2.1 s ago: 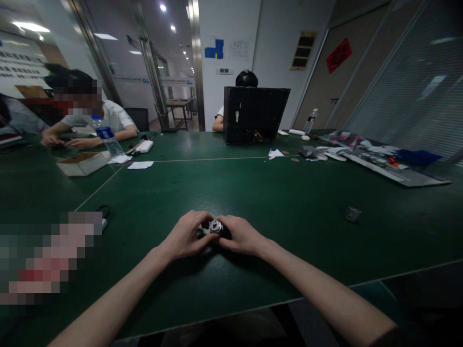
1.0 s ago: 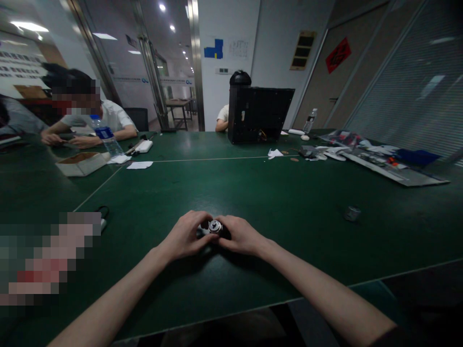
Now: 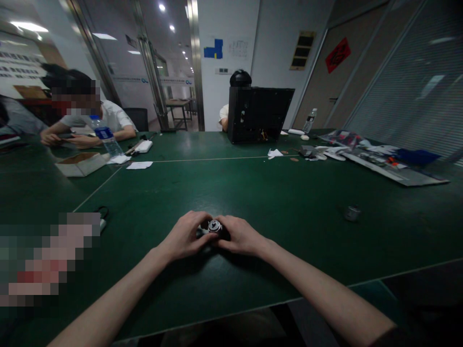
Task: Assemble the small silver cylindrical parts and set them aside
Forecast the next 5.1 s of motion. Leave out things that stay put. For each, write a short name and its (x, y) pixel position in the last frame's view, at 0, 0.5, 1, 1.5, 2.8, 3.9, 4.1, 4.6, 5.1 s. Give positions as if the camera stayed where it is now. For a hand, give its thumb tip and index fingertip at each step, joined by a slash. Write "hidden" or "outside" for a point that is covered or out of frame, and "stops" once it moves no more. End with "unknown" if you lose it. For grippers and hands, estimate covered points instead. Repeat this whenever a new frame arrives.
tiny dark gear: hidden hidden hidden hidden hidden (222, 221) (224, 231) stops
left hand: (215, 234)/(213, 226) (215, 235)/(213, 227) (214, 233)/(212, 225) (212, 235)/(212, 224) (214, 239)/(215, 217) (216, 239)/(215, 225) stops
right hand: (216, 245)/(212, 227) (218, 242)/(212, 226) (220, 239)/(214, 225) (221, 237)/(216, 225) (216, 245)/(213, 221) (225, 223)/(223, 223) (226, 233)/(223, 232) (228, 235)/(223, 228) (217, 240)/(213, 222)

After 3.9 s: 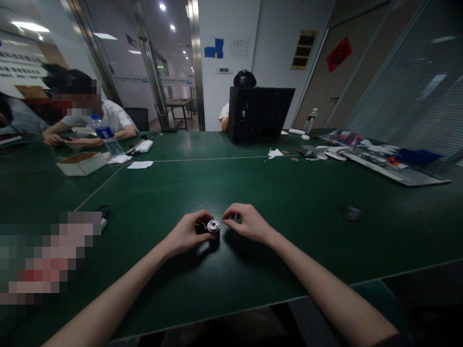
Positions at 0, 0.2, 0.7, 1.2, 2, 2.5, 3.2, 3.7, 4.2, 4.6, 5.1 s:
larger silver cylindrical motor: (213, 229) (212, 229) (213, 228) (214, 228) (217, 221) (325, 219) (354, 227) (385, 235) stops
tiny dark gear: (222, 221) (224, 230) (227, 233) (227, 233) (227, 233) (227, 233) (227, 233) (224, 234) (220, 235) stops
left hand: (216, 238)/(216, 225) (215, 237)/(215, 224) (214, 240)/(216, 224) (214, 238)/(216, 227) (204, 211)/(209, 223) (204, 212)/(210, 225) (207, 212)/(211, 225) (213, 220)/(212, 228) stops
right hand: (225, 222)/(224, 222) (227, 232)/(223, 231) (229, 234)/(224, 227) (218, 239)/(213, 221) (219, 224)/(219, 215) (322, 224)/(330, 215) (346, 222)/(371, 207) (227, 231)/(224, 233) (221, 235)/(218, 232) (221, 233)/(219, 232) (222, 239)/(219, 233)

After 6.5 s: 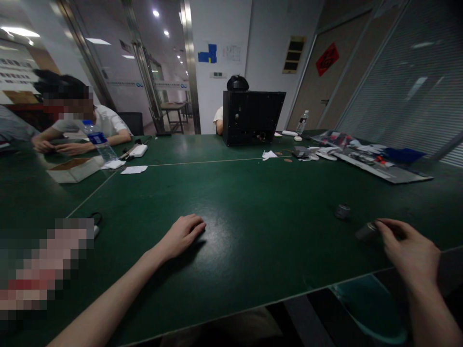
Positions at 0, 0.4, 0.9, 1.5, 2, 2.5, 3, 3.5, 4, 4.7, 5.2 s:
smaller silver cylindrical gearbox: (342, 212) (342, 212) (342, 212) (330, 206) (226, 231) (205, 238) stops
left hand: (206, 224)/(205, 230) (205, 224)/(205, 230) (205, 224)/(205, 230) (205, 224)/(205, 230) (205, 227)/(206, 230) (203, 237)/(206, 236) (206, 249)/(210, 238) (208, 248)/(210, 237) (205, 248)/(208, 240) (212, 249)/(209, 237) (212, 250)/(208, 239)
right hand: (379, 227)/(382, 225) (378, 226)/(380, 226) (376, 221)/(380, 217) (330, 208)/(330, 205) (237, 232)/(226, 213) (213, 246)/(204, 233) (209, 250)/(207, 235) (208, 251)/(205, 234) (212, 247)/(207, 233) stops

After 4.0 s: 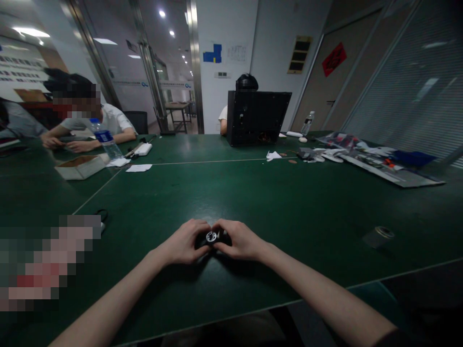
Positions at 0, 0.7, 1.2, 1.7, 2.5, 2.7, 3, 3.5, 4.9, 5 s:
right hand: (217, 247)/(213, 233) (217, 246)/(212, 232) (219, 248)/(213, 234) (219, 247)/(214, 235) (218, 248)/(212, 235) (216, 247)/(211, 235) (216, 248)/(212, 234) (219, 244)/(214, 233) (219, 240)/(214, 218) (218, 239)/(214, 219)

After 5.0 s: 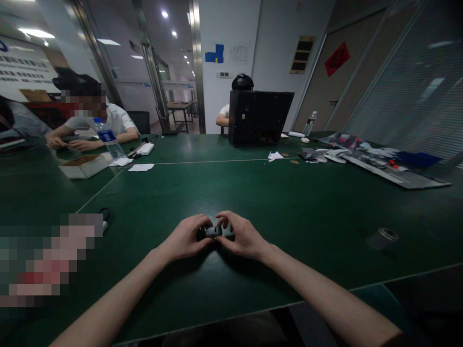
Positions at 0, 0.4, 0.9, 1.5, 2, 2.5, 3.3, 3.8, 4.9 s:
left hand: (212, 239)/(213, 233) (211, 238)/(213, 233) (210, 236)/(214, 230) (207, 232)/(207, 228) (205, 232)/(208, 229) (205, 236)/(209, 233) (213, 241)/(213, 235) (213, 243)/(213, 236) (210, 237)/(214, 230)
right hand: (220, 239)/(217, 219) (219, 238)/(217, 229) (218, 238)/(217, 229) (217, 239)/(216, 227) (218, 239)/(217, 229) (219, 242)/(219, 232) stops

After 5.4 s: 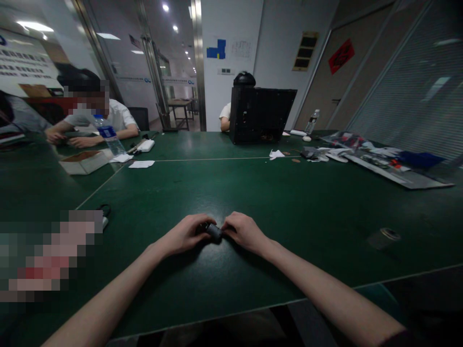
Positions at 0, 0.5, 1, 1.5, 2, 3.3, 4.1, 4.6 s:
left hand: (211, 236)/(216, 228) (209, 236)/(217, 229) (212, 236)/(216, 228) (213, 230)/(210, 225) (214, 232)/(208, 228) (218, 234)/(210, 231) (217, 218)/(205, 235) (217, 225)/(211, 228)
right hand: (224, 231)/(223, 232) (224, 231)/(225, 234) (224, 231)/(224, 232) (221, 234)/(219, 237) (221, 233)/(218, 238) (219, 235)/(220, 241) (216, 234)/(218, 247) (218, 239)/(220, 240)

